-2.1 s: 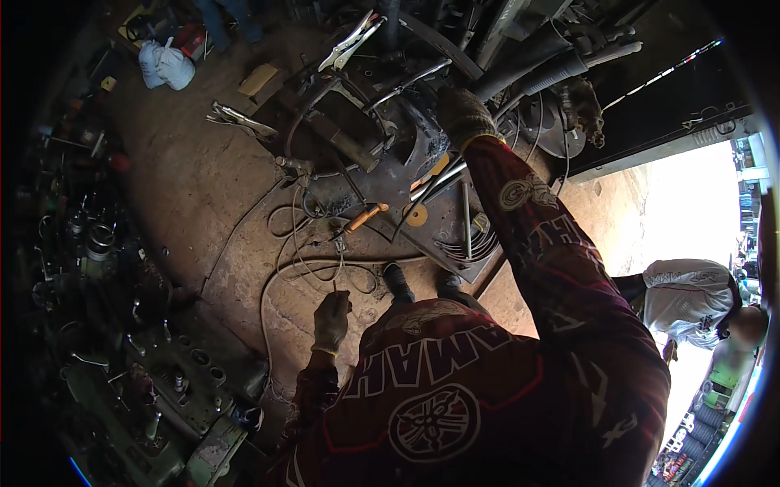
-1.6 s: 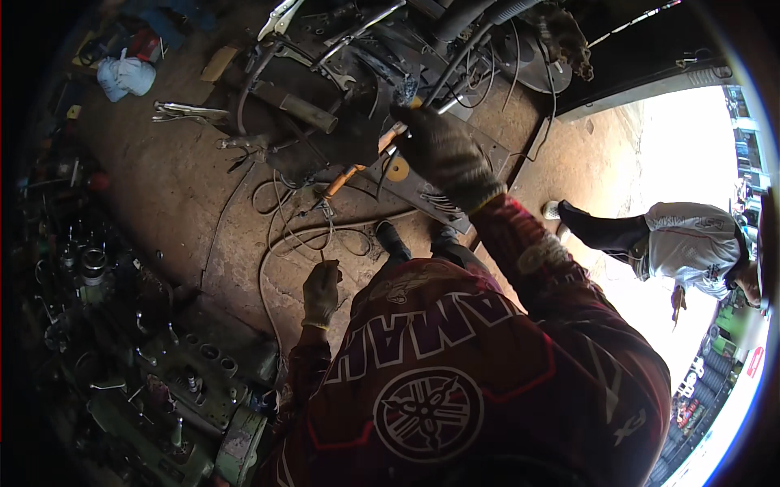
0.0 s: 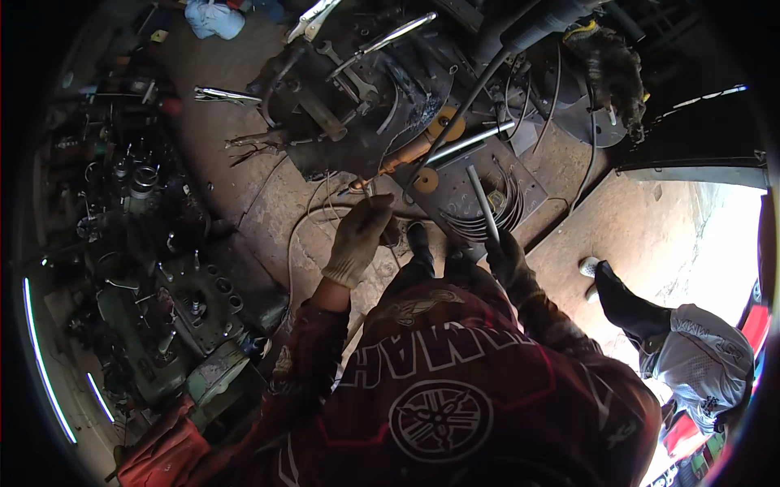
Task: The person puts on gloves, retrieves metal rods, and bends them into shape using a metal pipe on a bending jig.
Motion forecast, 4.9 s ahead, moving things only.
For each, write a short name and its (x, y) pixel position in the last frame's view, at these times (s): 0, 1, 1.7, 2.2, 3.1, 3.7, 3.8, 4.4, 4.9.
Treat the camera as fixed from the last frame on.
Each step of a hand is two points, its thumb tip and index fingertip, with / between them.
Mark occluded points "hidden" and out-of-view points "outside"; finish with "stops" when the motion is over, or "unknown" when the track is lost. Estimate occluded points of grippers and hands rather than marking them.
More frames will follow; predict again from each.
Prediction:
short silver metal pipe: (486, 213) (477, 147) (466, 141) (464, 136) (465, 139) (464, 140) (462, 137) (483, 140) (487, 141)
thin dark metal rod: (370, 195) (426, 153) hidden hidden hidden hidden hidden hidden hidden
left hand: (386, 209)/(395, 205) (417, 171)/(418, 167) (423, 141)/(426, 126) (424, 135)/(429, 113) (429, 135)/(436, 107) (425, 132)/(432, 110) (426, 130)/(432, 109) (433, 130)/(434, 107) (434, 130)/(435, 108)
right hand: (489, 239)/(489, 237) (457, 163)/(466, 169) (447, 146)/(452, 160) (442, 140)/(447, 161) (446, 143)/(449, 155) (446, 146)/(452, 147) (445, 142)/(450, 143) (460, 149)/(458, 142) (458, 150)/(462, 151)

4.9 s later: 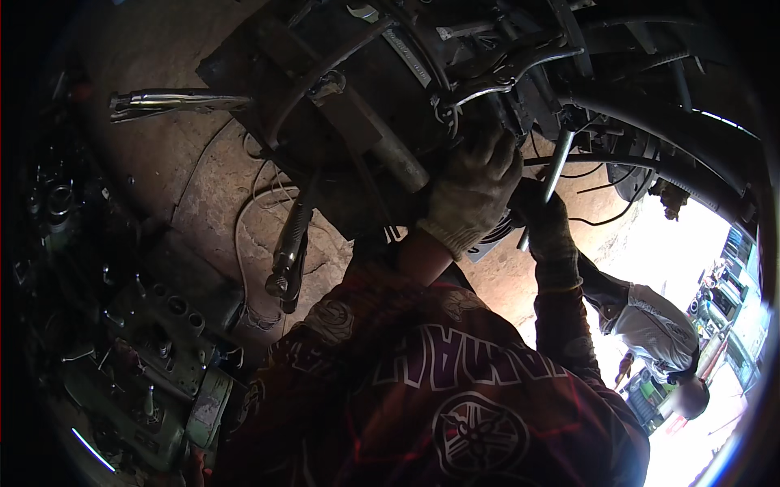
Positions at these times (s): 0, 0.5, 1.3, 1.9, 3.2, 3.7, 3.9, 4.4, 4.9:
short silver metal pipe: (548, 189) (550, 187) (548, 202) (514, 248) (466, 219) (456, 225) (443, 220) (420, 218) (407, 206)
thin dark metal rod: hidden hidden (512, 191) (502, 183) (477, 153) (479, 154) (475, 150) (468, 148) (464, 148)
left hand: (511, 180)/(514, 151) (510, 182)/(514, 153) (502, 179)/(510, 158) (488, 171)/(512, 152) (450, 128)/(476, 135) (454, 135)/(476, 133) (454, 131)/(471, 131) (454, 126)/(466, 128) (460, 133)/(468, 137)
right hand: (516, 192)/(510, 184) (517, 191)/(512, 184) (524, 208)/(522, 192) (515, 264)/(513, 245) (465, 236)/(458, 209) (451, 236)/(448, 203) (437, 230)/(438, 198) (419, 225)/(429, 194) (403, 207)/(397, 190)

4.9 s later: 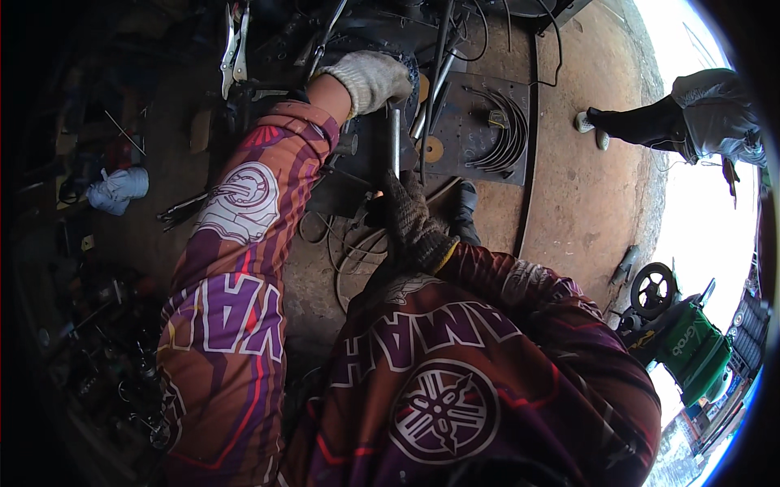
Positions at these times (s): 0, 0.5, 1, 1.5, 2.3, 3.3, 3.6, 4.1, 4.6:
short silver metal pipe: (395, 172) (415, 179) (412, 171) (413, 174) (400, 183) (393, 182) (393, 183) (402, 184) (404, 182)
thin dark metal rod: (390, 103) (399, 109) (400, 104) (401, 107) (395, 112) (396, 119) (397, 118) stops
left hand: (376, 98)/(387, 95) (378, 93)/(392, 96) (381, 95)/(397, 101) (380, 96)/(397, 100) (380, 96)/(388, 99) (389, 102)/(394, 105) (392, 103)/(395, 105) (389, 101)/(396, 103) (382, 99)/(391, 101)
right hand: (385, 173)/(385, 169) (406, 182)/(392, 196) (403, 174)/(395, 183) (407, 181)/(398, 193) (387, 186)/(380, 183) (393, 179)/(364, 201) (393, 181)/(361, 196) (400, 185)/(381, 199) (397, 191)/(382, 198)

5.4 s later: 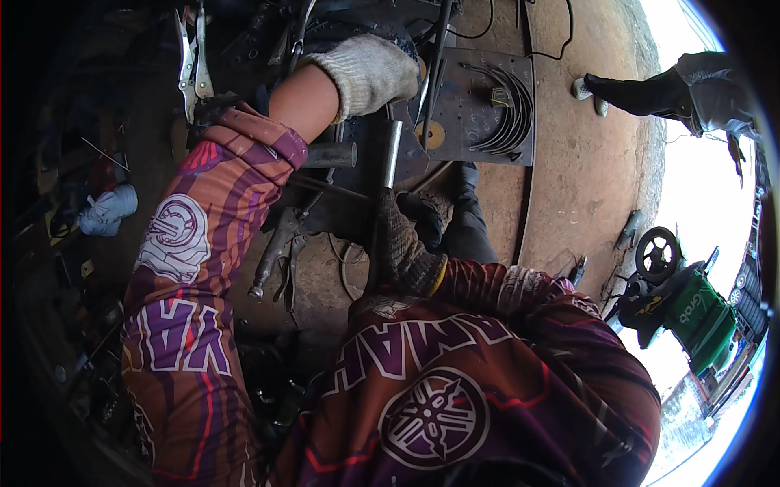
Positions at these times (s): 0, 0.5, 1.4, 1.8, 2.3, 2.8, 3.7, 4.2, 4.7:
short silver metal pipe: (388, 186) (387, 188) (378, 184) (414, 199) (515, 205) (525, 150) (570, 35) (543, 37) (498, 112)
thin dark metal rod: (390, 112) (390, 114) (386, 109) (395, 110) (402, 106) (364, 75) (483, 61) (434, 145) (216, 239)
left hand: (377, 89)/(384, 92) (380, 91)/(388, 95) (376, 90)/(381, 92) (374, 90)/(388, 91) (391, 72)/(386, 64) (421, 103)/(386, 101) (463, 189)/(456, 151) (430, 247)/(424, 233) (246, 292)/(245, 282)
right hand: (377, 202)/(365, 203) (367, 201)/(358, 204) (355, 198)/(348, 201) (403, 212)/(396, 209) (496, 219)/(489, 202) (513, 161)/(513, 158) (573, 30)/(515, 15) (528, 51)/(467, 31) (469, 120)/(458, 102)

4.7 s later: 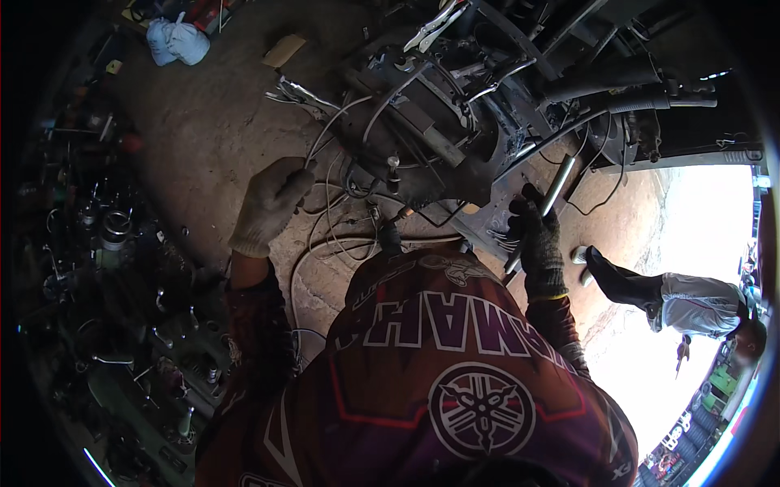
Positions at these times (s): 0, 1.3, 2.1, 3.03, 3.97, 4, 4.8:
short silver metal pipe: (545, 208) (518, 251) (513, 262) (542, 267) (534, 198) (533, 198) (532, 190)
thin dark metal rod: hidden hidden (380, 233) (420, 163) (507, 201) (506, 201) hidden
left hand: (308, 177)/(311, 170) (336, 81)/(340, 77) (370, 237)/(366, 236) (423, 168)/(422, 173) (519, 229)/(519, 223) (516, 228)/(516, 223) (510, 174)/(518, 150)
right hand: (529, 200)/(525, 188) (504, 246)/(504, 244) (505, 250)/(498, 255) (534, 255)/(530, 258) (520, 202)/(515, 204) (519, 202)/(516, 202) (522, 187)/(522, 194)

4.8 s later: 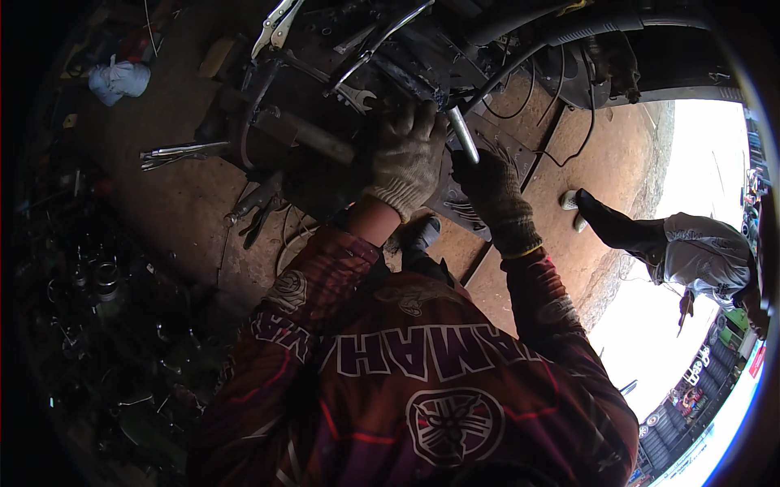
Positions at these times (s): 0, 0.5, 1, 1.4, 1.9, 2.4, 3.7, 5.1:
short silver metal pipe: (473, 157) (482, 152) (480, 140) (480, 135) (486, 139) (495, 142) stops
left hand: (436, 147)/(440, 115) (437, 142)/(444, 113) (435, 136)/(445, 107) (436, 138)/(444, 107) (443, 141)/(444, 110) (450, 138)/(445, 109) stops
right hand: (457, 157)/(463, 163) (461, 153)/(452, 156) (461, 145)/(454, 145) (459, 134)/(463, 148) (465, 139)/(459, 144) (473, 143)/(468, 143) stops

